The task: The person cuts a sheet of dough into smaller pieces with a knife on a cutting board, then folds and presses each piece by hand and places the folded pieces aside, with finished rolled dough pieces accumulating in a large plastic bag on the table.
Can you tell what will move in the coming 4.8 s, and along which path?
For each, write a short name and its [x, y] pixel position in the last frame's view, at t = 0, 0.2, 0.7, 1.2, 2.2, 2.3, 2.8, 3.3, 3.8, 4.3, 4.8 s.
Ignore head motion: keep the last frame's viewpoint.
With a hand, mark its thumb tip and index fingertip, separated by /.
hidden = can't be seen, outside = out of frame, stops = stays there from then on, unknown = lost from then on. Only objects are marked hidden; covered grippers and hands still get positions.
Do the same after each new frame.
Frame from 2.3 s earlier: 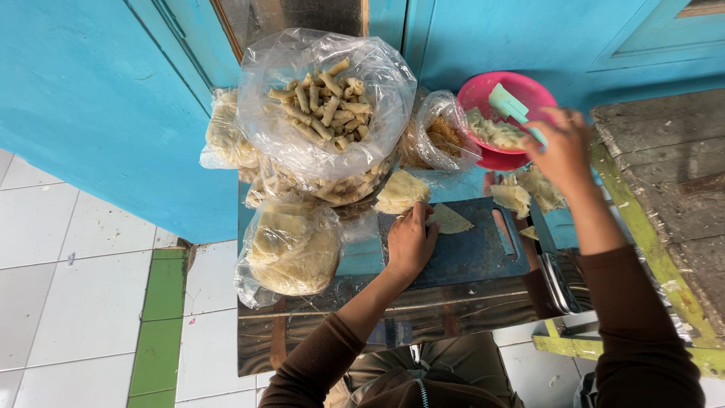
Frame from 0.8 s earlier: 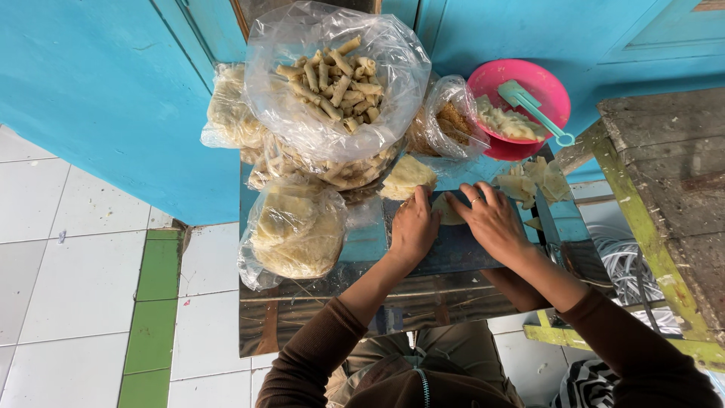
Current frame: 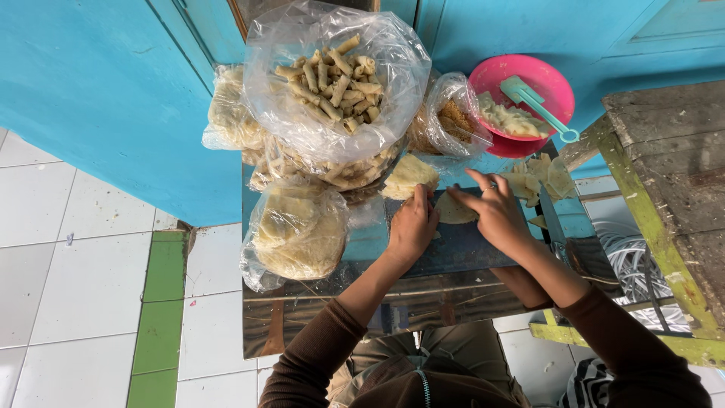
large dough scrap: hidden hidden hidden hidden hidden hidden hidden hidden [529, 187] [550, 172] [508, 196]
left hand: [437, 212]/[428, 195] [437, 209]/[428, 194] [438, 211]/[429, 195] [440, 209]/[430, 194] [436, 213]/[429, 198] [437, 213]/[429, 198] [438, 214]/[430, 199] [436, 215]/[428, 202] [435, 216]/[428, 204] [436, 215]/[430, 204] [458, 216]/[445, 201]
right hand: [486, 208]/[451, 191] [492, 196]/[461, 181] [477, 217]/[453, 200] [488, 201]/[466, 195] [528, 182]/[533, 169] [533, 173]/[535, 163] [552, 173]/[548, 166] [529, 186]/[530, 179] [520, 197]/[521, 189] [556, 167]/[555, 159] [520, 203]/[508, 186]

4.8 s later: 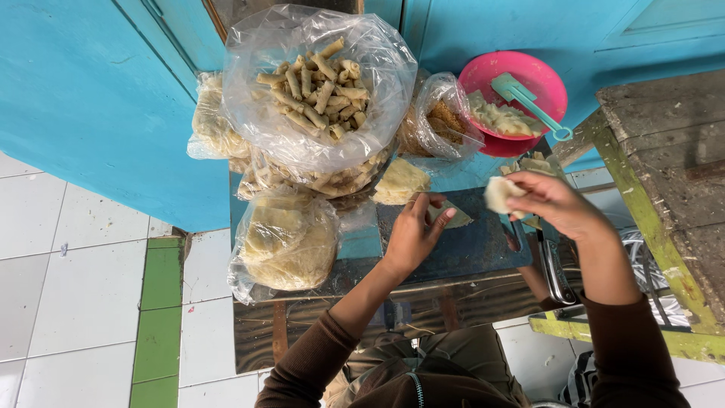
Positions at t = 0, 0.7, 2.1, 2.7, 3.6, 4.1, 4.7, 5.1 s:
triangular dough wrapper: [455, 216] hidden [434, 216] [435, 214] [445, 214] stops
large dough scrap: [502, 195] [454, 219] [534, 215] stops
small metal spoon: hidden hidden hidden hidden [460, 128] [459, 123] [459, 125] [469, 195]
left hand: [451, 217]/[438, 202] [444, 212]/[442, 213] [432, 223]/[429, 198] [427, 217]/[416, 205] stops
right hand: [514, 201]/[502, 184] [460, 221]/[454, 217] [443, 214]/[442, 201] [439, 220]/[442, 200] [471, 139]/[479, 128] [481, 131]/[483, 125] [480, 132]/[481, 125] [504, 210]/[499, 202]

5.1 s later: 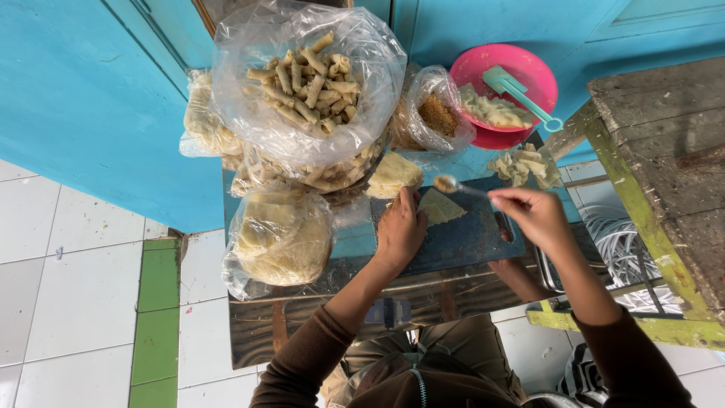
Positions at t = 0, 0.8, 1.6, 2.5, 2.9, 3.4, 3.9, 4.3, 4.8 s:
left hand: [423, 211]/[414, 198] [418, 213]/[412, 197] [419, 222]/[417, 199] [426, 211]/[424, 206] [427, 208]/[426, 208] [429, 212]/[426, 209] [429, 208]/[419, 208] [431, 210]/[424, 206] [433, 225]/[413, 204]
right hand: [498, 202]/[492, 194] [495, 205]/[494, 195] [450, 217]/[462, 205] [440, 213]/[443, 206] [445, 215]/[444, 208] [443, 218]/[443, 210] [441, 210]/[444, 205] [441, 212]/[442, 204] [447, 215]/[438, 204]

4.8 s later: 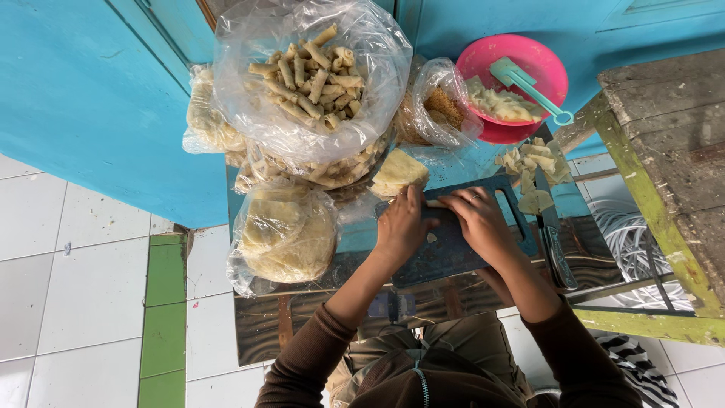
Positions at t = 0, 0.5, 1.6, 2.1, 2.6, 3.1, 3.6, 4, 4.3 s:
triangular dough wrapper: [434, 203] [462, 144] hidden hidden hidden hidden hidden hidden hidden
triangular dough wrapper: hidden hidden [394, 161] [393, 162] [423, 148] [448, 214] [458, 214] stops
left hand: [438, 220]/[419, 198] [437, 223]/[419, 196] [387, 175]/[380, 174] [386, 178]/[374, 172] [383, 179]/[372, 170] [440, 209]/[426, 204] [444, 225]/[429, 220] [446, 215]/[433, 215] [445, 213]/[432, 214]
right hand: [453, 210]/[443, 198] [470, 160]/[480, 146] [399, 179]/[400, 171] [401, 171]/[400, 167] [439, 138]/[438, 142] [464, 226]/[460, 209] [494, 181]/[472, 156] [524, 136]/[525, 118] [491, 130]/[492, 104]

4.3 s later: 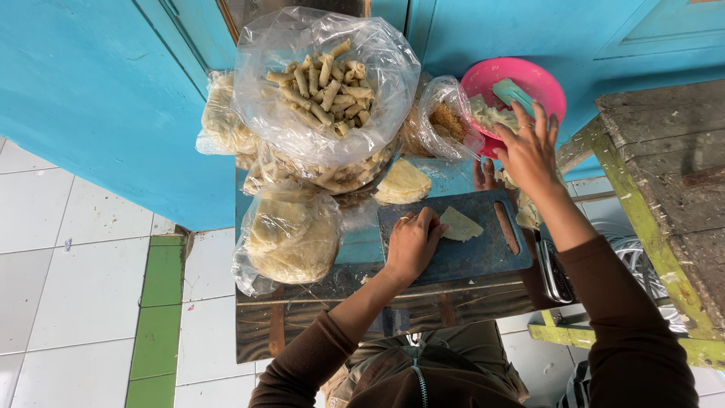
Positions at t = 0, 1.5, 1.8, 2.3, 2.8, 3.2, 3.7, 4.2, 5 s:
small dough scrap: hidden hidden hidden hidden hidden hidden [545, 181] [553, 188] [515, 191]
right hand: [492, 149]/[494, 124] [492, 223]/[454, 209] [484, 233]/[449, 216] [500, 233]/[460, 209] [495, 232]/[482, 220] [531, 169]/[531, 165] [546, 179]/[547, 163] [562, 178]/[561, 162] [519, 197]/[515, 192]

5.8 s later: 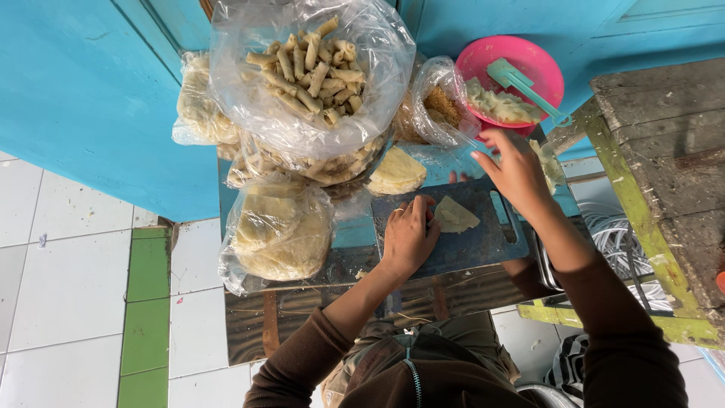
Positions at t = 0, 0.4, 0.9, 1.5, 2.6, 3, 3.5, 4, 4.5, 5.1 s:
small metal spoon: hidden [454, 115] [451, 116] [468, 203] [479, 145] hidden hidden hidden hidden hidden
left hand: [435, 224]/[429, 205] [437, 225]/[428, 206] [437, 225]/[429, 206] [440, 228]/[429, 205] [437, 220]/[428, 205] [439, 220]/[431, 203] [433, 233]/[434, 216] [439, 218]/[436, 215] [439, 221]/[439, 219] [439, 212]/[432, 210]
right hand: [474, 157]/[483, 139] [477, 126]/[478, 121] [469, 122]/[466, 115] [510, 218]/[502, 209] [521, 162]/[521, 154] [473, 181]/[485, 176] [462, 221]/[470, 205] [455, 231]/[457, 202] [460, 223]/[456, 215] [457, 218]/[464, 212]

